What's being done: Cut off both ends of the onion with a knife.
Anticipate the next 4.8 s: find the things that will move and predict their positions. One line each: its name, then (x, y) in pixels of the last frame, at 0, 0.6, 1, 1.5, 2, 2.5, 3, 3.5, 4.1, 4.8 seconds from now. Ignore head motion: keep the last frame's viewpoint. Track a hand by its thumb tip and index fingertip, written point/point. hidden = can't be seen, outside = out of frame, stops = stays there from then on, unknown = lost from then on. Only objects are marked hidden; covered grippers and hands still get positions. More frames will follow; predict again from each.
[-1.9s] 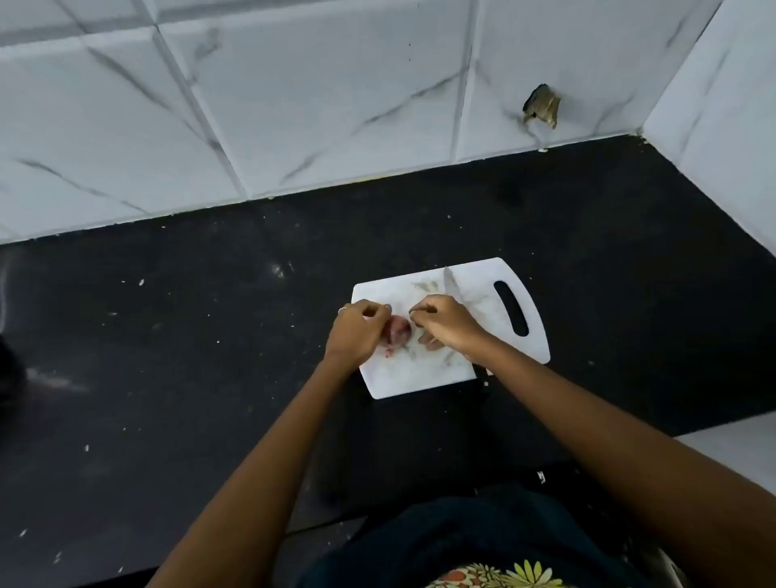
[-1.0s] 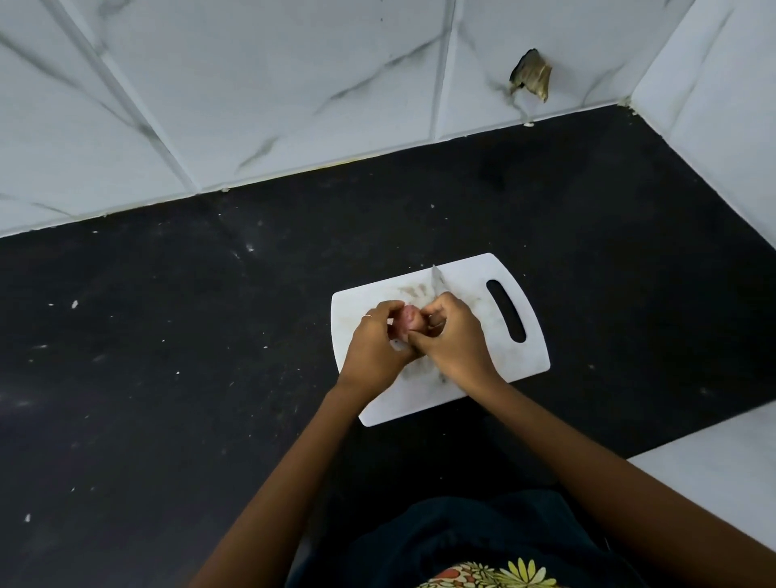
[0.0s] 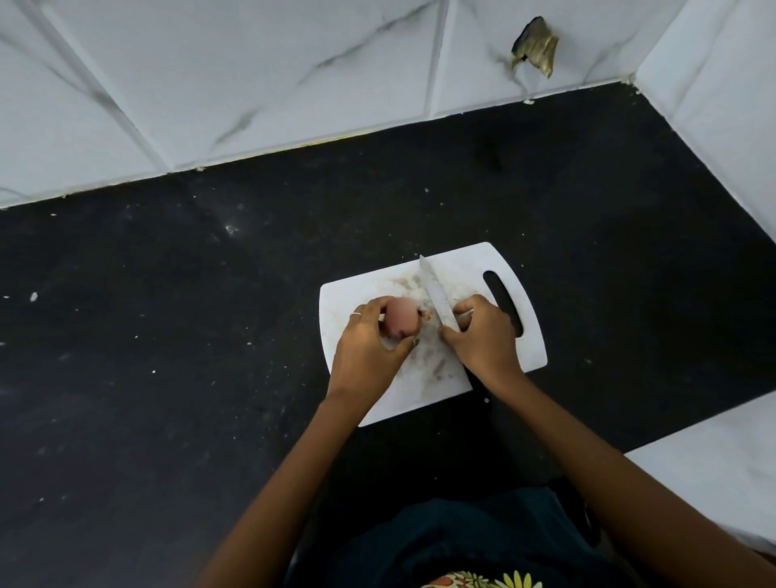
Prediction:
black-handled knife: (451, 325) (462, 321) (434, 323) (430, 324) (423, 316) (424, 315) (430, 321) (429, 320) (431, 330) (459, 316)
left hand: (418, 335)/(395, 298) (418, 330)/(391, 295) (413, 328)/(398, 303) (413, 326)/(400, 300) (415, 321)/(408, 309) (414, 314)/(407, 308) (415, 313)/(405, 310) (416, 313)/(405, 309) (423, 318)/(405, 302) (421, 337)/(390, 297)
right hand: (438, 321)/(453, 314) (449, 314)/(456, 331) (429, 323)/(433, 324) (436, 338)/(433, 323) (432, 333)/(427, 320) (434, 336)/(427, 315) (445, 342)/(434, 319) (444, 337)/(435, 316) (440, 353)/(436, 330) (429, 311)/(446, 318)

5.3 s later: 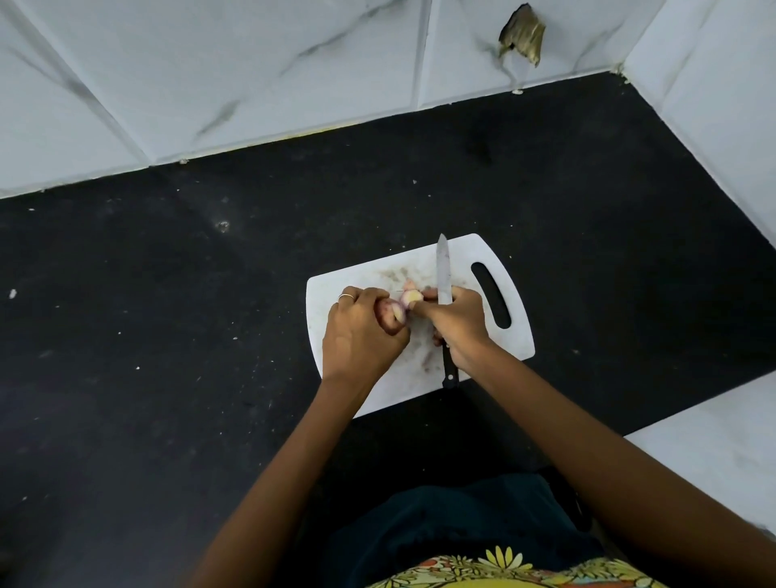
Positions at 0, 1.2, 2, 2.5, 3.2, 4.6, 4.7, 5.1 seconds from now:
black-handled knife: (445, 303) (426, 311) (414, 315) (409, 311) (406, 308) (414, 316) (421, 314) (421, 308)
onion root end slice: (412, 297) hidden (431, 298) stops
left hand: (408, 324)/(388, 297) (392, 317)/(370, 290) (389, 320)/(367, 287) (390, 317)/(370, 287) (389, 317)/(369, 286) (392, 327)/(369, 295) (394, 333)/(369, 300) (393, 335)/(375, 297)
right hand: (406, 296)/(419, 296) (385, 307)/(399, 295) (415, 322)/(412, 327) (419, 324)/(415, 318) (415, 319)/(410, 309) (416, 324)/(416, 311) (419, 317)/(422, 314) (391, 297)/(399, 312)

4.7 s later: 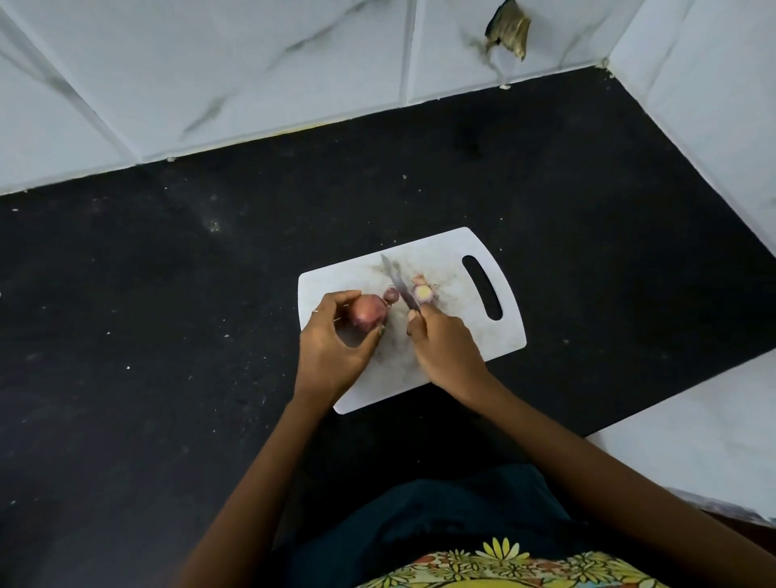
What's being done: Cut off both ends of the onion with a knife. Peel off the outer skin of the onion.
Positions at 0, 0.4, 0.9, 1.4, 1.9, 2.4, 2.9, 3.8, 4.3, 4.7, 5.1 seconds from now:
black-handled knife: (413, 307) (414, 300) (416, 297) (418, 298) (439, 295) (447, 263) (450, 279) (454, 300) stops
small dark onion tip: (392, 295) hidden hidden hidden (416, 299) (421, 327) stops
left hand: (387, 326)/(361, 294) (386, 329)/(367, 291) (386, 331)/(365, 293) (377, 321)/(365, 295) (363, 317)/(362, 296) (362, 315)/(358, 295) (364, 315)/(358, 294) (377, 330)/(374, 290) (378, 329)/(380, 296) (372, 332)/(380, 302) (374, 326)/(377, 304)
right hand: (411, 310)/(414, 307) (383, 291)/(392, 306) (389, 303)/(388, 301) (386, 309)/(385, 301) (405, 290)/(406, 284) (447, 266)/(440, 291) (457, 287)/(458, 274) (391, 304)/(388, 294) (406, 297)/(407, 299) (411, 301)/(404, 297) (430, 291)/(425, 289)

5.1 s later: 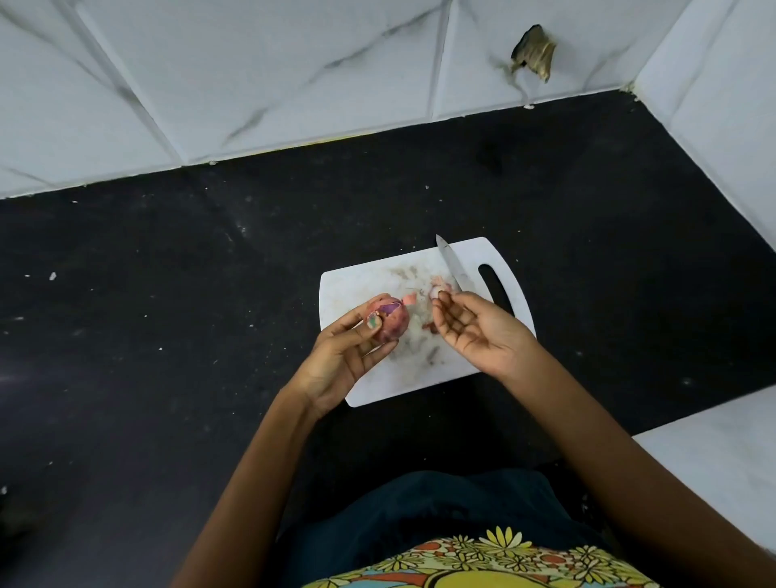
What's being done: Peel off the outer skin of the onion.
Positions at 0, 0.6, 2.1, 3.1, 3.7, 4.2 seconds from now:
red onion: (388, 319) (386, 319) (385, 322) (383, 320) (365, 269) (359, 263)
white cutting board: (426, 321) (426, 321) (426, 321) (422, 314) (402, 269) (400, 271)
left hand: (389, 320)/(393, 302) (383, 325)/(389, 304) (378, 321)/(389, 302) (373, 315)/(385, 302) (355, 262)/(365, 257) (345, 258)/(359, 254)
right hand: (444, 292)/(440, 290) (421, 297)/(412, 292) (438, 334)/(432, 332) (434, 364)/(432, 313) (421, 322)/(415, 276) (400, 271)/(389, 245)

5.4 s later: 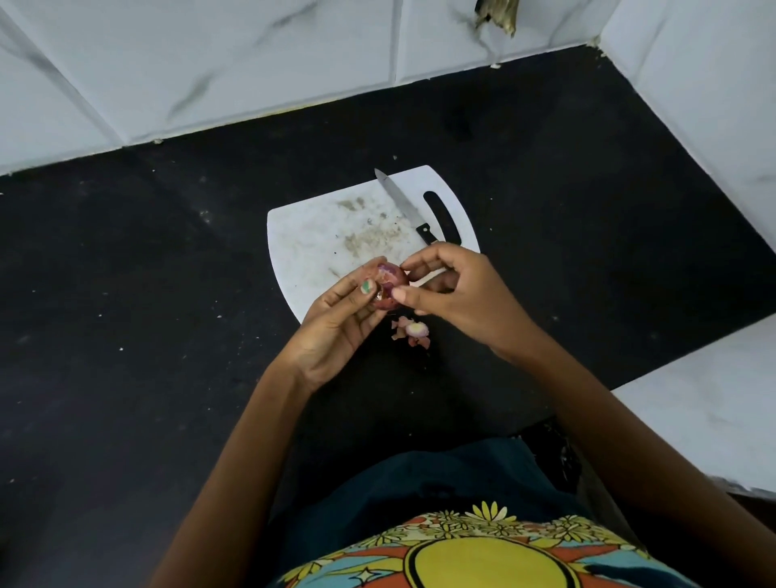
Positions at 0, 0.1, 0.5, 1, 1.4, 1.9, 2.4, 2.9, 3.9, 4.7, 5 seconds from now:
red onion: (388, 285) (390, 287) (395, 297) (399, 303) (395, 304) (396, 311) (392, 303) (392, 301) (397, 310) stops
left hand: (379, 283)/(390, 263) (381, 288)/(392, 263) (385, 298)/(399, 274) (393, 306)/(408, 280) (390, 304)/(401, 278) (395, 315)/(406, 285) (388, 310)/(399, 279) (391, 299)/(400, 283) (394, 313)/(404, 289) stops
right hand: (397, 291)/(403, 272) (412, 297)/(414, 280) (423, 286)/(418, 282) (412, 309)/(411, 295) (408, 305)/(412, 293) (411, 316)/(414, 304) (406, 307)/(416, 305) (436, 308)/(438, 308) (423, 316)/(416, 305) (407, 320)/(411, 313) (412, 309)/(414, 302)

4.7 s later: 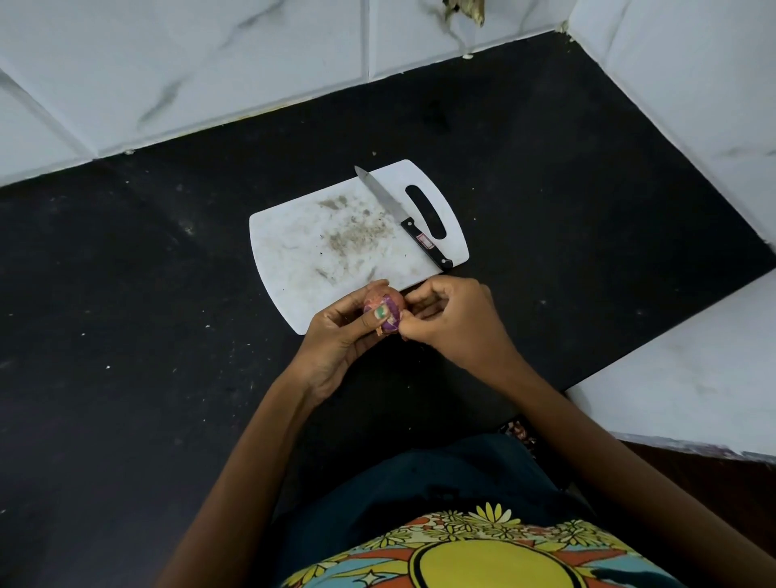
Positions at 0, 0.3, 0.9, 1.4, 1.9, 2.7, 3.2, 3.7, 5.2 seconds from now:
left hand: (384, 314)/(388, 287) (384, 308)/(386, 283) (378, 305)/(384, 282) (385, 308)/(391, 279) (391, 310)/(398, 282) (394, 318)/(390, 284) (400, 322)/(396, 280) (400, 326)/(400, 285) (401, 334)/(402, 283)
right hand: (398, 315)/(401, 308) (401, 303)/(403, 297) (413, 298)/(417, 298) (396, 313)/(402, 295) (416, 312)/(408, 301) (405, 299)/(404, 291) (413, 299)/(413, 292) (417, 300)/(411, 294) (407, 310)/(405, 295)

